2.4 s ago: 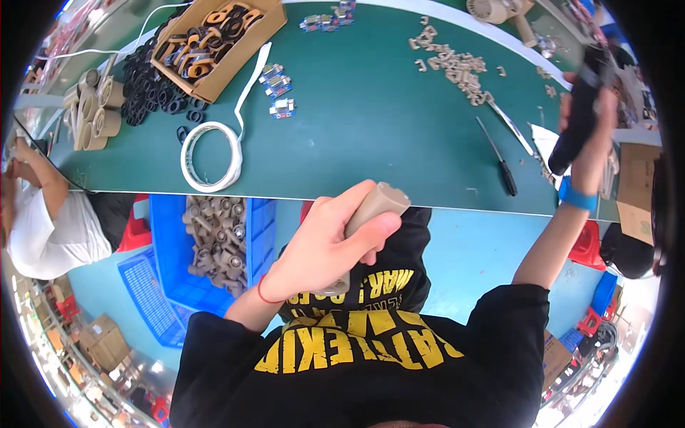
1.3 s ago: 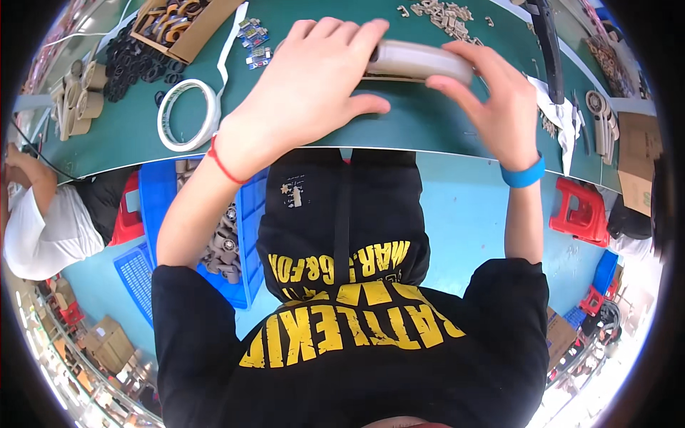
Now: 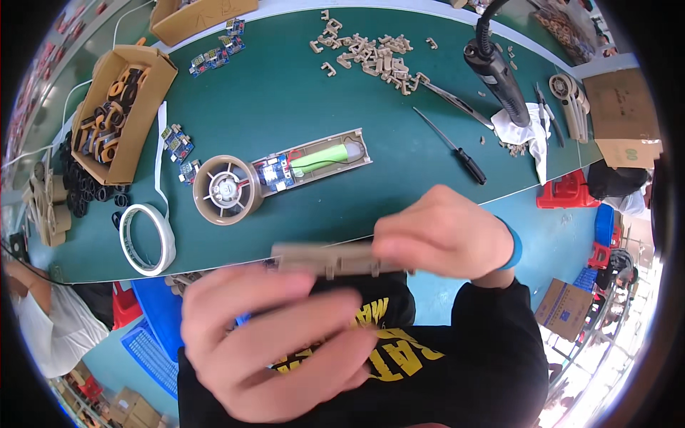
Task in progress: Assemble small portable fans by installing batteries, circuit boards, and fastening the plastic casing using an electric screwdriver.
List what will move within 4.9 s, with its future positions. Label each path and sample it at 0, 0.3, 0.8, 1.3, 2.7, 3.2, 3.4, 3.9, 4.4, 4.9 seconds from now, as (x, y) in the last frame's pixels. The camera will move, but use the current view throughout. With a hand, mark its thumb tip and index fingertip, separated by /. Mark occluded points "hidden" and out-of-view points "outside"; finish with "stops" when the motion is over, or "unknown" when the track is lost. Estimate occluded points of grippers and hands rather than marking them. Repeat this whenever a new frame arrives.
beige handle cover: (334, 260) (353, 261) (329, 272) (323, 289) (330, 287) (331, 280) (329, 258) (360, 206) (325, 255) (307, 261)
black electric screwdriver: (498, 81) (498, 81) (537, 59) (443, 195) (455, 225) (450, 220) (462, 184) (500, 156) (495, 193) (461, 210)
left hand: (358, 359)/(359, 311) (352, 280)/(360, 234) (312, 271)/(351, 267) (310, 280)/(345, 264) (335, 279)/(354, 267) (333, 270)/(349, 260) (333, 259)/(351, 237) (369, 208)/(356, 157) (342, 258)/(353, 226) (324, 271)/(330, 253)
right hand: (380, 247)/(389, 254) (446, 164)/(458, 139) (553, 27)/(518, 17) (574, 73)/(537, 75) (573, 119)/(538, 102) (576, 119)/(530, 89) (599, 121)/(561, 82) (597, 186)/(560, 91) (623, 143)/(590, 95) (608, 120)/(582, 94)

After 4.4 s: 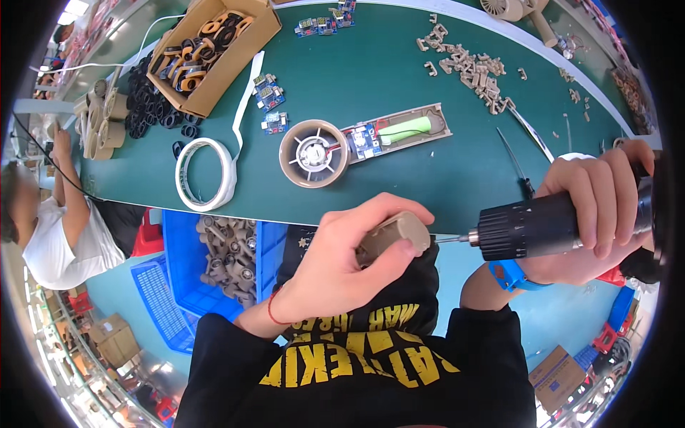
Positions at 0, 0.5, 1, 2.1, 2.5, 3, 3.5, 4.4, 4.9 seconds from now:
beige handheld fan body: (361, 142) (361, 142) (361, 142) (361, 142) (361, 142) (361, 142) (359, 142) (335, 190) (331, 195)
beige handle cover: (392, 238) (373, 239) (378, 240) (443, 192) (420, 237) (451, 197) (415, 190) (432, 119) (428, 118)
black electric screwdriver: (557, 224) (532, 227) (528, 232) (569, 173) (636, 165) (598, 111) (589, 153) stops
left hand: (407, 245)/(425, 219) (385, 254)/(396, 238) (390, 254)/(395, 242) (462, 202)/(454, 155) (431, 252)/(438, 210) (414, 217)/(436, 191) (346, 181)/(337, 120) (320, 220)/(329, 172) (321, 218)/(328, 181)

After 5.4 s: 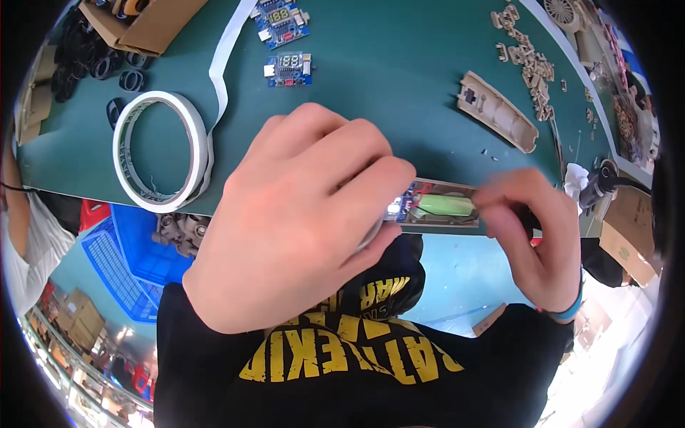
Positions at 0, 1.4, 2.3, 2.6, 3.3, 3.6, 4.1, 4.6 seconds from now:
beige handheld fan body: (402, 203) (415, 212) (417, 215) (421, 213) (386, 209) (390, 204) (401, 204) (432, 210)
black-handled manual screwdriver: (524, 217) (448, 213) (435, 213) (429, 216) (406, 192) (443, 250) (434, 227) hidden
left hand: (361, 228)/(405, 179) (367, 229)/(405, 180) (369, 236)/(404, 188) (378, 238)/(408, 188) (366, 232)/(387, 192) (363, 224)/(401, 177) (359, 217)/(408, 176) (366, 224)/(413, 184)
right hand: (499, 206)/(490, 190) (466, 217)/(435, 185) (467, 219)/(440, 191) (473, 223)/(444, 188) (447, 199)/(443, 194) (455, 253)/(460, 241) (463, 243)/(459, 234) (470, 265)/(455, 233)

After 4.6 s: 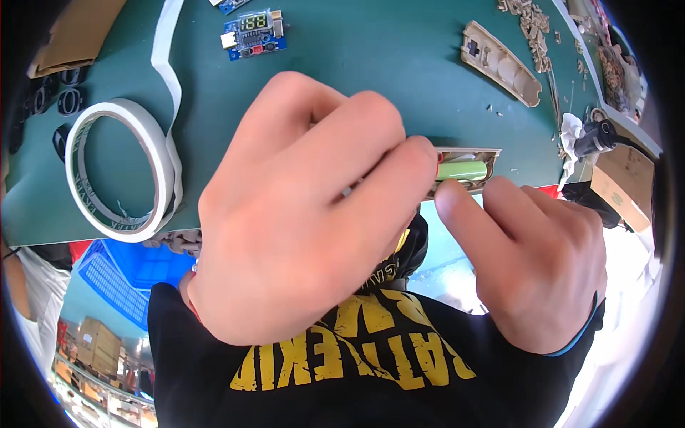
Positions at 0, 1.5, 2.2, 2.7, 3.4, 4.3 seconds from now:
beige handheld fan body: (439, 173) (385, 166) (408, 169) (438, 169) (463, 162) (421, 183)
black-handled manual screwdriver: hidden (580, 227) (542, 214) (476, 225) (490, 248) (469, 272)
left hand: (366, 197)/(419, 150) (355, 195)/(386, 137) (359, 191)/(403, 136) (369, 197)/(418, 141) (381, 198)/(427, 145) (424, 227)/(415, 205)
right hand: (483, 225)/(465, 194) (585, 209)/(559, 175) (606, 338)/(586, 283) (579, 361)/(541, 320) unknown

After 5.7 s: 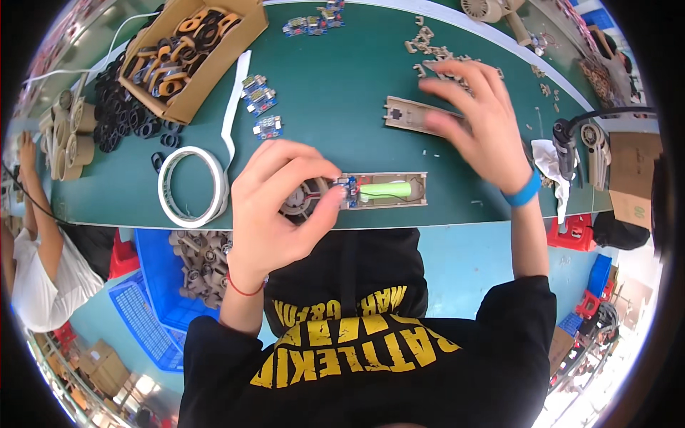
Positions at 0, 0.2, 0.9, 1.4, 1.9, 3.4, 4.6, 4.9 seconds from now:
beige handheld fan body: (348, 193) (346, 192) (349, 192) (344, 193) (346, 195) (343, 195) (359, 191) (372, 192)
beige handle cover: (422, 118) (431, 109) (502, 152) (499, 172) (482, 163) (373, 192) (406, 214) (411, 219)
left hand: (325, 192)/(328, 173) (352, 219)/(338, 171) (340, 215)/(338, 176) (333, 218)/(333, 176) (335, 218)/(335, 180) (353, 227)/(339, 160) (373, 218)/(334, 129) (384, 223)/(357, 114)
right hand: (440, 110)/(437, 86) (437, 126)/(437, 100) (485, 150)/(492, 133) (503, 138)/(485, 126) (471, 138)/(457, 146) (359, 217)/(344, 178) (404, 239)/(410, 188) (395, 239)/(415, 207)

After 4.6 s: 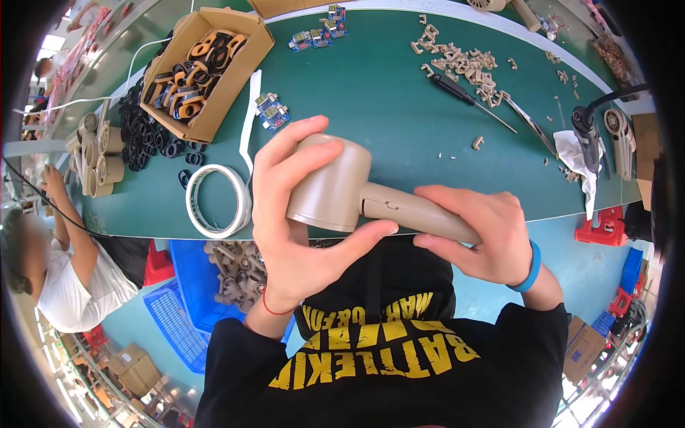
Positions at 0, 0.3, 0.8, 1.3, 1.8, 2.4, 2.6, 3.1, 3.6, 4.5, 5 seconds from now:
beige handheld fan body: (369, 200) (382, 201) (369, 196) (341, 135) (382, 143) (386, 150) (390, 157) (391, 164) (466, 211) (548, 273) (518, 211)
beige handle cover: (417, 220) (423, 226) (411, 218) (351, 179) (379, 187) (384, 191) (387, 195) (387, 198) (467, 288) (537, 292) (507, 237)
small beige plastic switch clip: (477, 142) (477, 142) (477, 142) (478, 148) (434, 172) (383, 175) (386, 182) (388, 190) hidden hidden hidden
left hand: (386, 226)/(333, 144) (395, 231)/(352, 129) (404, 241)/(302, 108) (331, 155)/(371, 137) (370, 166)/(400, 149) (388, 181)/(398, 154) (391, 190)/(399, 162) (394, 198)/(395, 165) (487, 286)/(484, 231) (536, 302)/(542, 271) (512, 236)/(510, 215)
right hand: (419, 245)/(421, 194) (411, 246)/(430, 212) (409, 227)/(406, 225) (478, 153)/(484, 141) (445, 186)/(443, 155) (404, 187)/(393, 171) (401, 196)/(399, 172) (398, 199)/(411, 162) (481, 271)/(502, 232) (554, 286)/(554, 270) (544, 255)/(535, 229)

